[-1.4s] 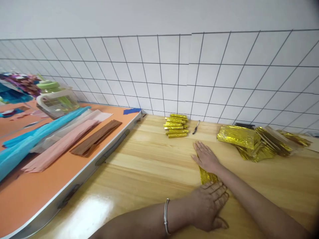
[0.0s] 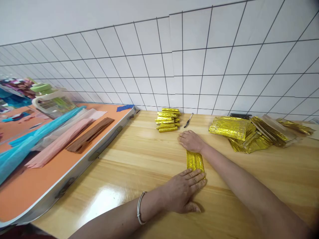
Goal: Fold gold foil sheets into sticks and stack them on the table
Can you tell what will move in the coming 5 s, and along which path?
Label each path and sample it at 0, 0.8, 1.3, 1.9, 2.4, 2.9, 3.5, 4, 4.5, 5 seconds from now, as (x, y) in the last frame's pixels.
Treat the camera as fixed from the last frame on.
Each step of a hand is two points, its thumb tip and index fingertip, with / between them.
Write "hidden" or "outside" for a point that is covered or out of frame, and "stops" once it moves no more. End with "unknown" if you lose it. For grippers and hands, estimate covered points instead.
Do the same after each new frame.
folded gold foil sheet: (195, 160) (192, 163) (195, 168) (195, 165) (196, 165) stops
left hand: (203, 215)/(208, 182) (202, 214)/(206, 181) outside/(208, 197) (194, 185)/(197, 161) (194, 184)/(200, 168) (194, 183)/(200, 167) (191, 172)/(197, 160) (193, 179)/(193, 151) (192, 175)/(193, 148) (191, 178)/(193, 149)
right hand: (180, 143)/(179, 140) (192, 168)/(185, 155) (190, 159)/(184, 146) (191, 158)/(185, 146) (193, 155)/(186, 146) (201, 159)/(193, 149) (202, 174)/(196, 156) (203, 182)/(196, 156) (203, 182)/(195, 150) (203, 181)/(194, 150)

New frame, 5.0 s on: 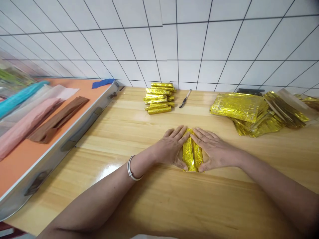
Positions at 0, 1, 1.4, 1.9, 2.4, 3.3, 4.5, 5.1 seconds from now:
left hand: (188, 167)/(191, 133) (188, 170)/(197, 157) (184, 167)/(198, 163) (186, 166)/(196, 163) (184, 172)/(198, 162) (200, 190)/(200, 168) (197, 191)/(198, 170) (197, 191)/(197, 169)

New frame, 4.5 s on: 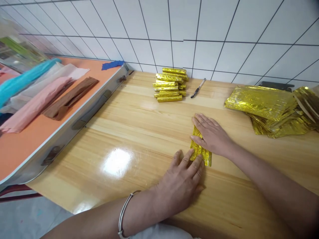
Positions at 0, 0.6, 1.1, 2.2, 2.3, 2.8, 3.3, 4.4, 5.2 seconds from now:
left hand: (205, 186)/(207, 165) (205, 186)/(206, 164) (206, 187)/(206, 165) (191, 162)/(203, 158) (190, 162)/(204, 157) (191, 162)/(205, 157) (191, 163)/(203, 158) (195, 160)/(204, 157) (192, 158)/(197, 158)
right hand: (193, 137)/(193, 119) (197, 115)/(200, 100) (203, 159)/(197, 140) (202, 160)/(198, 139) (202, 159)/(198, 139) (206, 158)/(201, 140) (218, 174)/(206, 164) (211, 172)/(206, 159) (212, 166)/(205, 161)

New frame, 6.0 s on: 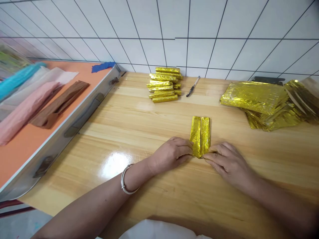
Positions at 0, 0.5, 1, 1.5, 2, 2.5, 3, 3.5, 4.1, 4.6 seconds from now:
left hand: (192, 157)/(195, 155) (192, 153)/(193, 154) (191, 155)/(193, 154) (191, 152)/(192, 152) (191, 150)/(193, 151) (190, 149)/(192, 150) (189, 149)/(192, 147) (197, 160)/(201, 155) (196, 167)/(201, 157) (196, 169)/(203, 159)
right hand: (209, 160)/(203, 157) (209, 154)/(204, 155) (209, 160)/(205, 155) (209, 153)/(205, 154) stops

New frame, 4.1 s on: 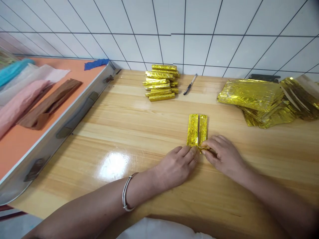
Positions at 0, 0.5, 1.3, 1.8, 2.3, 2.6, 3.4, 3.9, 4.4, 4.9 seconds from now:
left hand: (194, 165)/(199, 156) (193, 167)/(201, 157) (193, 165)/(203, 155) (193, 165)/(204, 155) (194, 166)/(206, 154) (194, 166)/(206, 154) stops
right hand: (205, 151)/(202, 148) (205, 151)/(202, 150) (214, 148)/(210, 149) (216, 156)/(209, 159) (221, 163)/(212, 160) (220, 155)/(209, 150) (209, 149)/(205, 139) (209, 151)/(205, 135) (212, 152)/(206, 134) (219, 162)/(208, 152)

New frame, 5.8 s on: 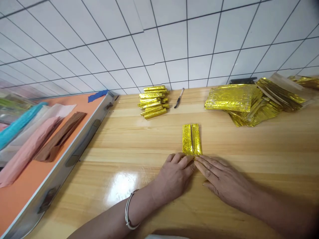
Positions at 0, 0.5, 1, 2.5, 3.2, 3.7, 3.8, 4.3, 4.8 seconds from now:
folded gold foil sheet: (192, 141) (190, 141) (189, 140) (190, 142) (202, 150) (202, 152) (202, 153) (209, 162) (205, 176)
left hand: (190, 175)/(198, 165) (184, 185)/(191, 167) (186, 188)/(191, 165) (187, 179)/(194, 163) (193, 165)/(189, 167) (195, 166)/(190, 167) (196, 166)/(191, 167) (194, 163)/(197, 160) (196, 153)/(195, 151)
right hand: (206, 179)/(195, 163) (203, 179)/(191, 164) (202, 177)/(191, 161) (211, 168)/(198, 165) (204, 197)/(193, 181) (216, 166)/(206, 155) (218, 159)/(209, 145) (225, 169)/(228, 169) (219, 180)/(211, 176)

